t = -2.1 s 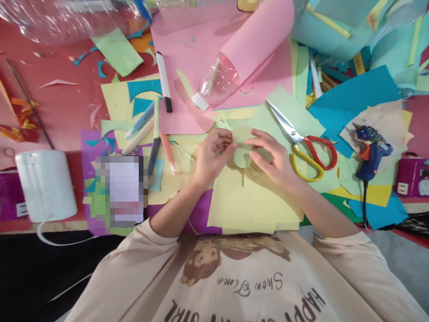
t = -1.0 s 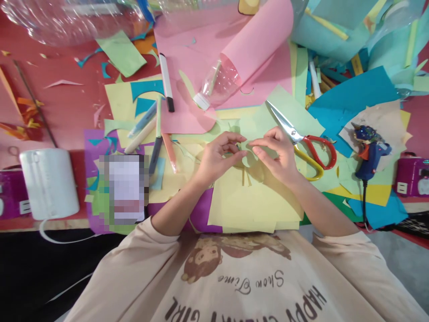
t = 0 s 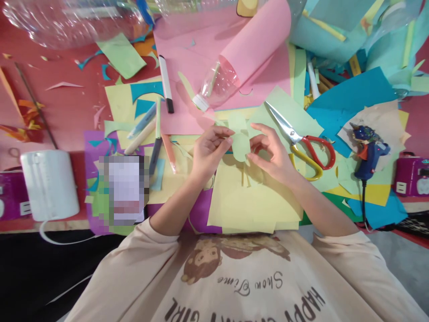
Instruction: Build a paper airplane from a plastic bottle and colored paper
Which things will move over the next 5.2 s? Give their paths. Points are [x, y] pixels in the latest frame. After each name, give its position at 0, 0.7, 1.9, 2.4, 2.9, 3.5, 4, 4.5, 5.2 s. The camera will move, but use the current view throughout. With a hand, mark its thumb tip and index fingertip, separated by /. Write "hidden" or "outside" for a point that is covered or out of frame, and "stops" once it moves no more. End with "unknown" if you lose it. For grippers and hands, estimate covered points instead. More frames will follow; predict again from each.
light green rounded paper cutout: [241, 143] [242, 152] [246, 144] [251, 141] [252, 144] [248, 152] [248, 157] stops
left hand: [236, 137]/[232, 135] [239, 145]/[236, 142] [235, 140]/[240, 143] [238, 145]/[241, 139] [243, 153]/[244, 146] [247, 152]/[236, 144] [253, 155]/[229, 163] [252, 157]/[227, 164] [254, 158]/[233, 169]
right hand: [247, 156]/[249, 126] [248, 157]/[248, 147] [250, 151]/[255, 151] [248, 155]/[258, 156] [255, 149]/[263, 151] [247, 153]/[253, 145] [248, 150]/[259, 156] [250, 148]/[263, 158] [251, 147]/[261, 161]

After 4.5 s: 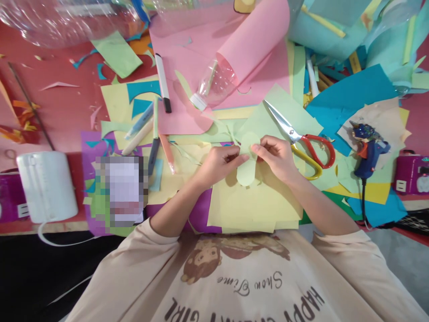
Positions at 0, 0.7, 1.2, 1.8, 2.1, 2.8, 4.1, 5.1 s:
light green rounded paper cutout: [247, 158] [246, 159] [246, 157] [246, 156] [245, 156] [243, 152] stops
left hand: [251, 156]/[225, 164] [253, 157]/[232, 169] [255, 161]/[234, 168] [253, 157]/[227, 165] [251, 156]/[225, 166] [248, 149]/[226, 166] [244, 149]/[234, 163] [246, 152]/[235, 159]

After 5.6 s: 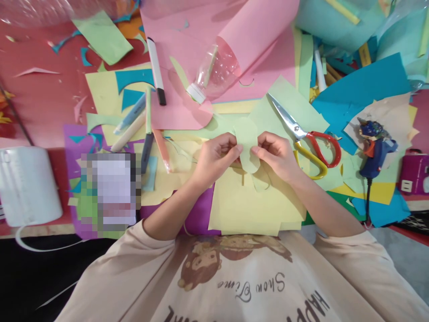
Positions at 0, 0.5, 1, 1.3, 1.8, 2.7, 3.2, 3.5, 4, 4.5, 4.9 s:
left hand: [244, 147]/[235, 155] [247, 147]/[237, 155] [246, 146]/[237, 153] [245, 146]/[239, 146] [244, 146]/[237, 142] [245, 151]/[250, 148] [241, 151]/[252, 151] [241, 151]/[247, 147] [250, 152]/[234, 130] stops
right hand: [250, 149]/[261, 154] [250, 148]/[262, 154] [250, 147]/[262, 154] [250, 146]/[263, 154] [250, 146]/[262, 153] [249, 150]/[259, 154] [260, 142]/[263, 155] [249, 152]/[263, 154] [250, 150]/[262, 154] stops

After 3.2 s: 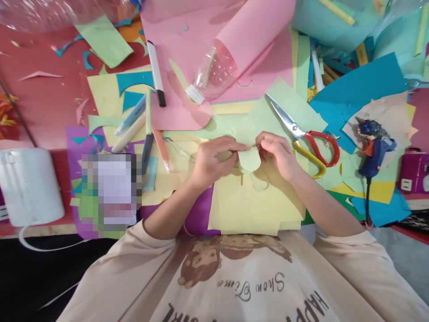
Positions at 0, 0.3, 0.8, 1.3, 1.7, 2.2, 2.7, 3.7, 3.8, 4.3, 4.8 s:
light green rounded paper cutout: [249, 152] [248, 145] [248, 142] [247, 144] [247, 144] [247, 146] [245, 147] [245, 149] [247, 148] [251, 141] [244, 143]
left hand: [239, 151]/[251, 151] [240, 151]/[246, 147] [248, 151]/[233, 130] [246, 149]/[231, 132] [246, 149]/[233, 133] [243, 146]/[231, 160] [241, 145]/[231, 162] [248, 153]/[240, 160] [245, 151]/[238, 159] [242, 145]/[231, 150] [248, 150]/[234, 157]
right hand: [257, 142]/[261, 155] [247, 151]/[261, 153] [248, 149]/[260, 153] [247, 150]/[260, 153] [248, 147]/[262, 153] [245, 151]/[261, 154] [246, 147]/[261, 154] [247, 153]/[262, 158] [248, 150]/[264, 156] [255, 142]/[263, 152] [250, 152]/[251, 159]

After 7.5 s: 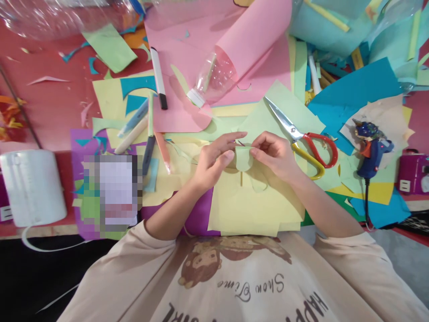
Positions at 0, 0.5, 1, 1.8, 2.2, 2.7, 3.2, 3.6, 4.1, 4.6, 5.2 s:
light green rounded paper cutout: [243, 154] [245, 151] [245, 150] [246, 151] [245, 151] [245, 153] [247, 156] [245, 158] [245, 156] [254, 150] [257, 140]
plastic bottle wrapped in pink paper: [242, 43] [242, 43] [242, 43] [242, 43] [242, 43] [242, 43] [242, 43] [242, 43] [242, 43] [242, 43] [232, 35]
left hand: [237, 153]/[246, 136] [246, 150]/[248, 145] [242, 150]/[245, 146] [242, 148]/[245, 147] [244, 151]/[244, 150] [242, 149]/[242, 153] [240, 146]/[238, 156] [233, 149]/[231, 160] [243, 148]/[237, 158] [195, 113]/[184, 91] [214, 124]/[212, 108]
right hand: [247, 151]/[254, 154] [248, 150]/[252, 152] [249, 149]/[251, 153] [249, 150]/[251, 152] [249, 151]/[250, 154] [248, 150]/[249, 155] [251, 148]/[254, 153] [247, 147]/[252, 154] [247, 148]/[251, 153] [258, 140]/[262, 149] [263, 134]/[257, 128]

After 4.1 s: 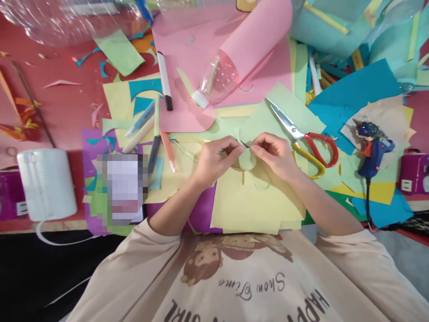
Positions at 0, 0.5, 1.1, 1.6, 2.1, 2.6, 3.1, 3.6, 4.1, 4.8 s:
light green rounded paper cutout: [247, 155] [255, 149] [258, 140] [268, 137] hidden hidden hidden hidden hidden hidden
plastic bottle wrapped in pink paper: [245, 45] [245, 45] [234, 39] [229, 58] [245, 96] [235, 113] [233, 121] [241, 130] stops
left hand: [244, 146]/[239, 156] [200, 113]/[189, 92] [217, 124]/[215, 109] [231, 139]/[227, 124] [252, 166]/[255, 162] [226, 134]/[224, 104] [224, 128]/[232, 112] [234, 138]/[228, 106] [234, 141]/[228, 109] [235, 141]/[239, 119]
right hand: [249, 147]/[253, 152] [259, 139]/[264, 148] [264, 133]/[258, 128] [275, 128]/[273, 127] [260, 140]/[256, 109] [251, 150]/[260, 112] [244, 164]/[249, 121] [242, 165]/[248, 122] [242, 166]/[250, 122] [242, 169]/[250, 119]

